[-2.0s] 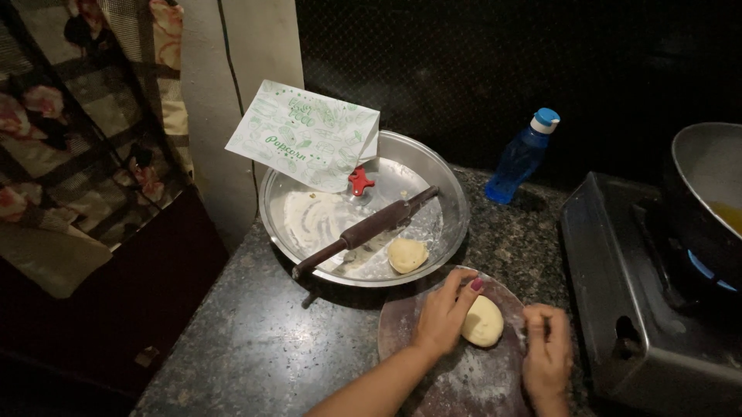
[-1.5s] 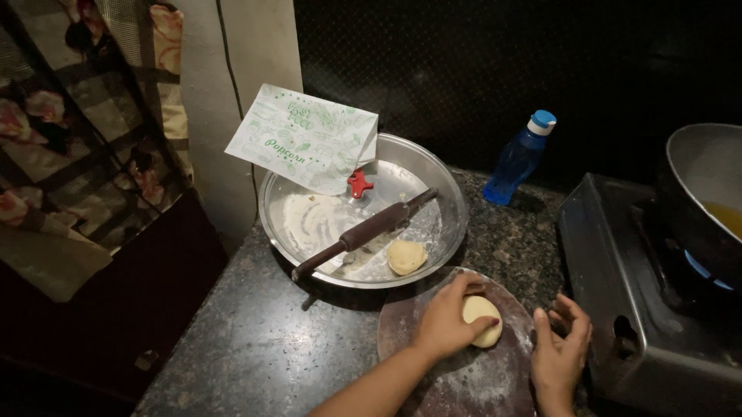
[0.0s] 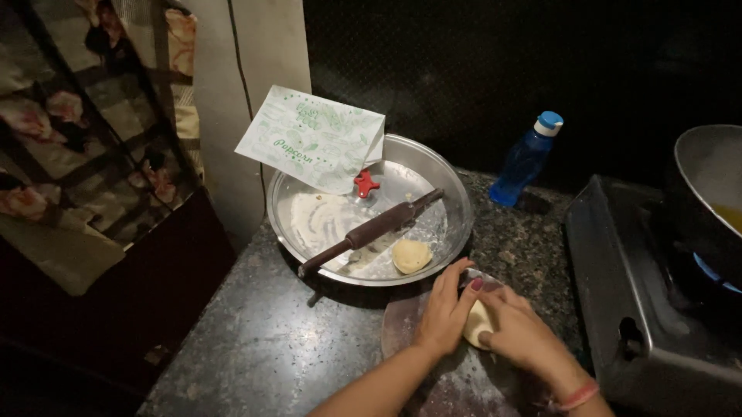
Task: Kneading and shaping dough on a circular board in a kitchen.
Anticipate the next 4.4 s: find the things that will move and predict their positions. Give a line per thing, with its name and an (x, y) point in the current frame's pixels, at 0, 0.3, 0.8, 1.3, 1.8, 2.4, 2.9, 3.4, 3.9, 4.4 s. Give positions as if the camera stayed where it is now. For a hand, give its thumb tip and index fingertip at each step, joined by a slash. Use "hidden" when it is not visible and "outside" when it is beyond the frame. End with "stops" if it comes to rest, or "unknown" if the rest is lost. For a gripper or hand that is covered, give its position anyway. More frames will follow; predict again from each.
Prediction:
smooth pale dough ball: (480, 323) (496, 295) (492, 300) (492, 308) (488, 316) (483, 326) (478, 323) (480, 321) (486, 323) (485, 316)
left hand: (474, 284)/(466, 261) (475, 283)/(467, 266) (472, 283)/(467, 267) (474, 282)/(470, 267) (473, 281)/(470, 266) (476, 285)/(470, 268) (479, 286)/(471, 268) (480, 286)/(470, 267) (479, 285)/(474, 268) (477, 287)/(484, 278)
right hand: (483, 333)/(478, 292) (496, 321)/(502, 292) (466, 337)/(478, 304) (481, 307)/(506, 269) (471, 328)/(475, 306) (473, 324)/(482, 286) (482, 322)/(481, 296) (485, 312)/(484, 285) (483, 321)/(496, 302) (498, 304)/(485, 294)

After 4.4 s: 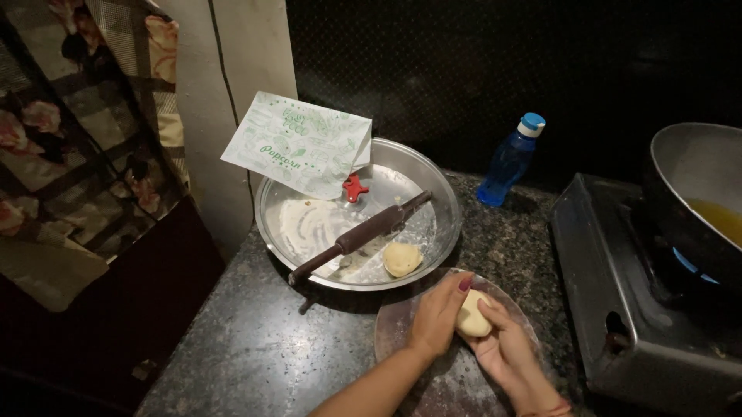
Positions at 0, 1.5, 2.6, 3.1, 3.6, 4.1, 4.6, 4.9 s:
smooth pale dough ball: (473, 314) (471, 305) (518, 317) hidden hidden hidden (488, 338) (486, 332)
left hand: (464, 285)/(470, 275) (453, 272)/(473, 278) (512, 295)/(503, 278) (475, 288)/(503, 283) (456, 256)/(500, 251) (455, 255)/(505, 254) (470, 260)/(528, 272) (458, 256)/(509, 253)
right hand: (485, 301)/(473, 291) (504, 293)/(495, 273) (531, 284)/(501, 279) (477, 282)/(471, 248) (465, 294)/(456, 256) (466, 306)/(455, 277) (482, 308)/(455, 285) (488, 292)/(463, 252)

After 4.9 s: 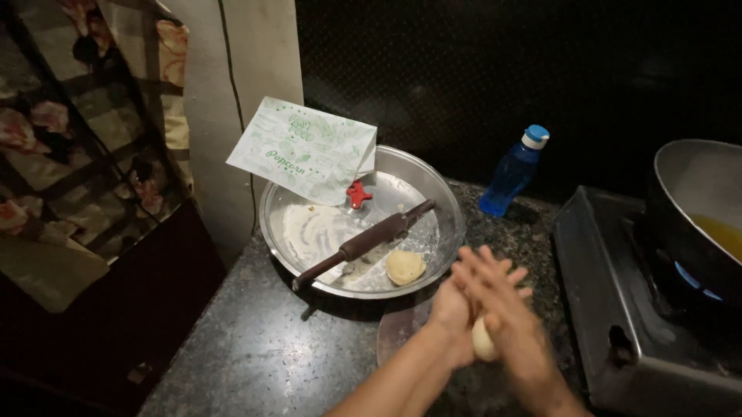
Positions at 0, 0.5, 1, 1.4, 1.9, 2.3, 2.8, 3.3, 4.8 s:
left hand: (460, 262)/(511, 260) (491, 286)/(529, 310) (475, 253)/(537, 298) (436, 248)/(490, 265) (522, 316)/(508, 284) (528, 349)/(506, 298) (512, 332)/(498, 297) (510, 331)/(492, 297) (489, 289)/(483, 279)
right hand: (490, 297)/(466, 258) (456, 332)/(447, 253) (515, 292)/(505, 243) (488, 330)/(493, 318) (452, 308)/(472, 270) (428, 308)/(457, 269) (424, 307)/(457, 264) (418, 318)/(434, 271) (479, 326)/(476, 306)

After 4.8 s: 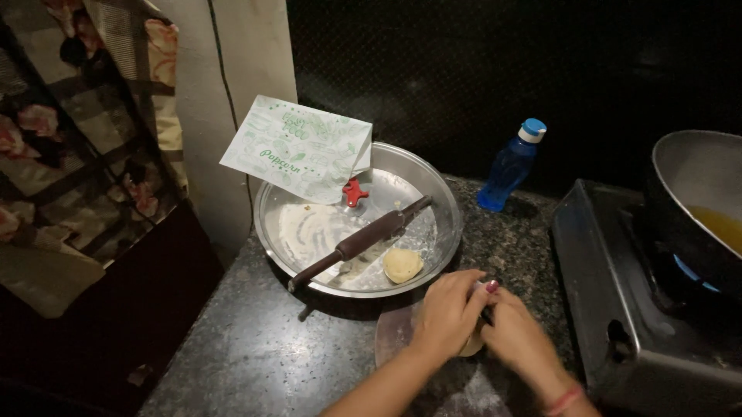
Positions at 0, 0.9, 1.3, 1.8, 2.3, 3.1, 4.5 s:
smooth pale dough ball: hidden hidden hidden (451, 315) (454, 325) (459, 342) (458, 329)
left hand: (486, 286)/(480, 275) (516, 330)/(500, 298) (519, 346)/(507, 304) (517, 353)/(502, 314) (516, 334)/(511, 321) (446, 305)/(451, 293) (463, 326)/(454, 315)
right hand: (478, 323)/(474, 303) (416, 314)/(441, 270) (413, 308)/(443, 261) (413, 321)/(445, 275) (433, 341)/(447, 288) (448, 340)/(460, 310) (457, 335)/(462, 312)

